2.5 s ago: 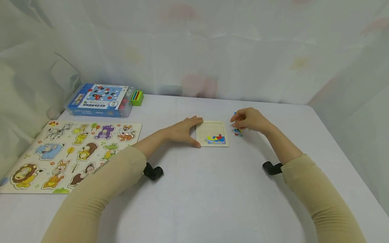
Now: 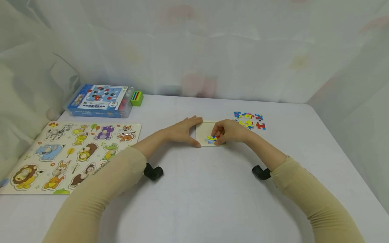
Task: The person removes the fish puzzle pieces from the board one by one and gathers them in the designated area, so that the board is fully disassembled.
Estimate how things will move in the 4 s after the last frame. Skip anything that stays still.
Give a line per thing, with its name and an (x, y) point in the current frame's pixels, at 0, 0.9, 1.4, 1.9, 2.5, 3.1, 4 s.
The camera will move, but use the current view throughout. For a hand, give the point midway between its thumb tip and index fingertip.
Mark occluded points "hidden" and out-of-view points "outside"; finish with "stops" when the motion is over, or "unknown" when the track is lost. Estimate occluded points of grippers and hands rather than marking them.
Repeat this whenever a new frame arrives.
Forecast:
yellow and blue puzzle piece: (211, 140) (212, 139) (211, 138) (212, 138) (216, 131) (234, 128) (248, 130)
right hand: (210, 141) (210, 140) (210, 137) (209, 136) (215, 128) (232, 126) (246, 129)

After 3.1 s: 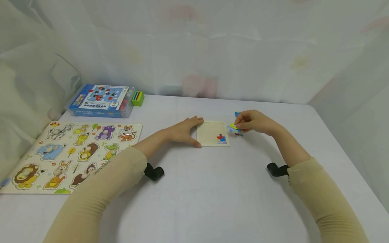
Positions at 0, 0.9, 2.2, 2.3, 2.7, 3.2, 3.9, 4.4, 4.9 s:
yellow and blue puzzle piece: (235, 128) (249, 130) (251, 133) stops
right hand: (233, 127) (247, 129) (249, 132) (250, 131) (246, 126) (233, 128) (220, 135) (218, 140) (217, 140)

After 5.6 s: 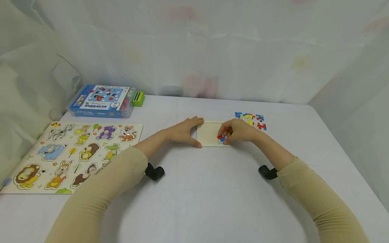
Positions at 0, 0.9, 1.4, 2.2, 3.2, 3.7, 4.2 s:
red and blue puzzle piece: (222, 138) (222, 138) (221, 138) (237, 132) (263, 133) stops
right hand: (217, 141) (217, 140) (218, 138) (233, 130) (260, 129) (261, 132) (260, 133)

